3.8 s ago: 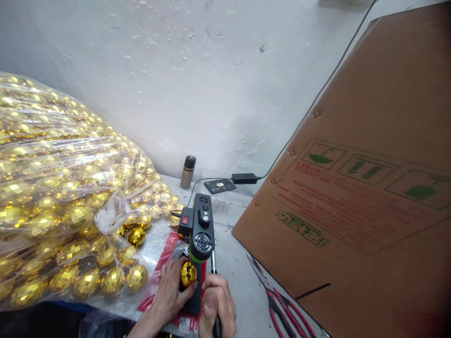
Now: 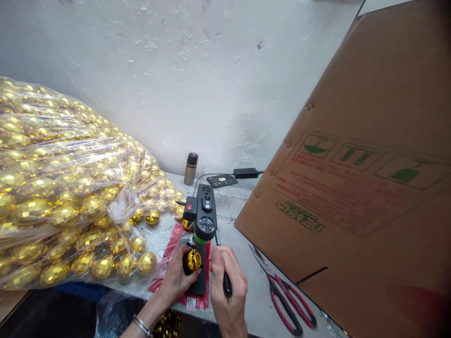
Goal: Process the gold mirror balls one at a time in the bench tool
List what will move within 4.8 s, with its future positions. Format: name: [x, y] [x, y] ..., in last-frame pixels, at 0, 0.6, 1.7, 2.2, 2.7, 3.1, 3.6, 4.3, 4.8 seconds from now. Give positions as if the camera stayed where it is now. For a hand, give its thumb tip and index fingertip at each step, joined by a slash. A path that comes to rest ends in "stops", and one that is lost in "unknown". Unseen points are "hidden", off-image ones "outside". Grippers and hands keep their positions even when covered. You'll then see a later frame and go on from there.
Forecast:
gold mirror ball: [193, 260] [193, 260] [194, 260] [183, 289] hidden hidden hidden hidden hidden
gold mirror ball: [152, 217] [152, 217] [152, 217] [152, 217] [158, 215] [170, 230] [182, 253] [190, 261] [183, 254]
black-handled drill press lever: [225, 281] [220, 295] [216, 291] [230, 278] [224, 285] [228, 283] [229, 270] [226, 279] [228, 274]
left hand: [197, 269]/[192, 251] [197, 271]/[193, 251] [199, 272]/[194, 252] [185, 296]/[181, 270] [161, 212]/[160, 215] [174, 235]/[172, 225] [187, 252]/[181, 241] [192, 269]/[190, 249] [186, 256]/[183, 243]
right hand: [217, 255]/[209, 267] [215, 270]/[205, 280] [211, 275]/[202, 283] [220, 249]/[211, 265] [216, 258]/[208, 275] [217, 254]/[209, 268] [219, 242]/[217, 266] [218, 250]/[212, 269] [218, 245]/[214, 267]

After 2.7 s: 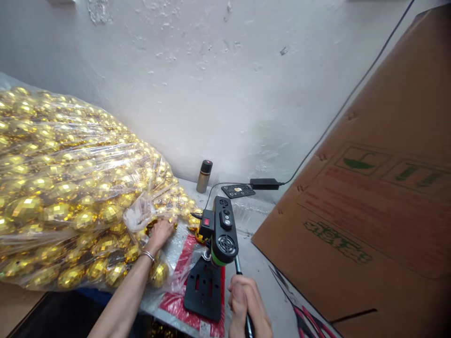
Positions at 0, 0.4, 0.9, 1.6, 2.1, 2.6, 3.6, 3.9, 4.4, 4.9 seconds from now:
gold mirror ball: [171, 224] [183, 242] [196, 271] [205, 281] [197, 272] [209, 275] stops
black-handled drill press lever: [248, 321] [254, 320] [257, 306] [253, 317] [254, 310] [252, 312] [244, 332] [242, 333] [243, 328] [243, 328]
left hand: [173, 220]/[172, 222] [186, 246]/[183, 235] [200, 268]/[193, 254] [205, 288]/[202, 264] [199, 272]/[195, 256] [210, 278]/[208, 261] [211, 288]/[208, 270] stops
right hand: [237, 285]/[228, 305] [239, 281]/[231, 297] [243, 268]/[241, 298] [240, 277]/[234, 300] [241, 272]/[237, 299] [241, 275]/[232, 298] [237, 298]/[226, 313] [236, 300]/[224, 313] [236, 299]/[223, 312] [235, 299]/[222, 309]

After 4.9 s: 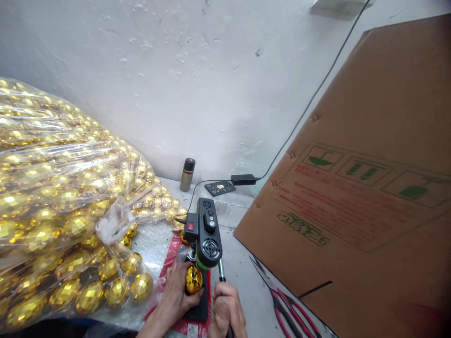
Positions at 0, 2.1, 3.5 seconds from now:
gold mirror ball: [132, 230] hidden [192, 279]
black-handled drill press lever: [228, 326] [239, 309] [228, 332]
right hand: [220, 298]/[208, 311] [226, 274]/[217, 297] [223, 300]/[210, 311]

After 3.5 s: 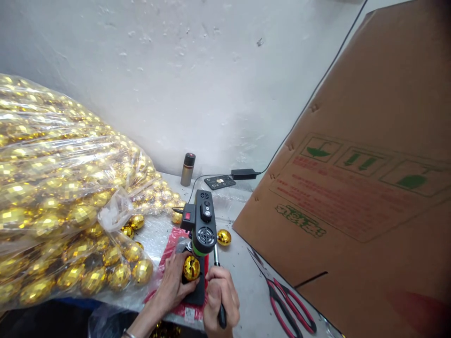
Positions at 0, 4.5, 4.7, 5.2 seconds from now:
gold mirror ball: [224, 238] [171, 274] [181, 270] [188, 272]
black-handled drill press lever: [221, 312] [231, 292] [231, 295] [231, 297]
left hand: [195, 279]/[193, 257] [173, 261]/[172, 255] [185, 264]/[178, 248] [191, 271]/[187, 253]
right hand: [217, 283]/[205, 293] [218, 260]/[214, 283] [217, 263]/[213, 284] [217, 265]/[210, 283]

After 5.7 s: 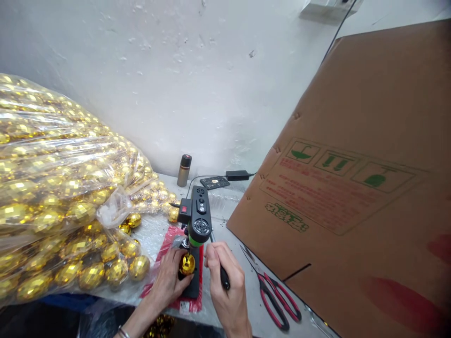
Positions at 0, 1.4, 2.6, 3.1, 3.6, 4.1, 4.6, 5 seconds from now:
gold mirror ball: [134, 221] [134, 221] [134, 221] [134, 221] [145, 219] [167, 252] [181, 264] [184, 262]
black-handled drill press lever: [223, 276] [214, 291] [216, 293] [217, 285] [217, 286] [223, 272] [223, 273] [223, 277]
left hand: [189, 272]/[187, 253] [190, 272]/[187, 253] [190, 271]/[187, 251] [145, 238]/[146, 231] [151, 222]/[149, 216] [170, 247]/[166, 241] [185, 271]/[182, 251] [188, 269]/[186, 251]
right hand: [210, 249]/[206, 268] [207, 271]/[198, 285] [209, 265]/[200, 278] [208, 261]/[200, 272] [209, 260]/[201, 272] [212, 246]/[207, 268] [213, 245]/[208, 268] [211, 249]/[203, 269]

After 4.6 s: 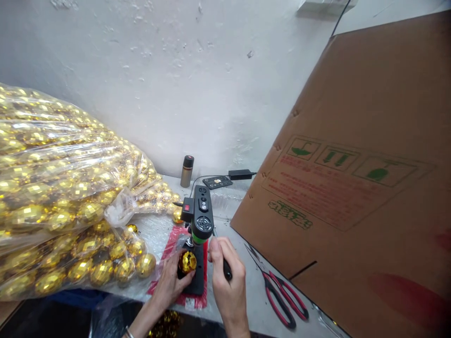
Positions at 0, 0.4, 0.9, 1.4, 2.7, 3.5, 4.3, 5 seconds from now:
gold mirror ball: [187, 262] [190, 260] [191, 260] [191, 259] [182, 299] hidden hidden hidden
gold mirror ball: hidden hidden hidden hidden hidden [146, 261] [157, 246] [178, 264]
black-handled drill press lever: [226, 268] [226, 271] [217, 289] [218, 292] [220, 284] [219, 283] [219, 284] [225, 271]
left hand: [191, 270]/[187, 250] [194, 268]/[191, 250] [196, 270]/[192, 252] [195, 272]/[193, 253] [184, 304]/[177, 262] [140, 261]/[142, 263] [161, 247]/[158, 229] [183, 268]/[180, 248]
right hand: [216, 241]/[211, 263] [214, 245]/[207, 264] [211, 266]/[202, 279] [212, 269]/[204, 281] [213, 260]/[204, 271] [211, 259]/[203, 271] [212, 260]/[204, 272] [214, 244]/[209, 264]

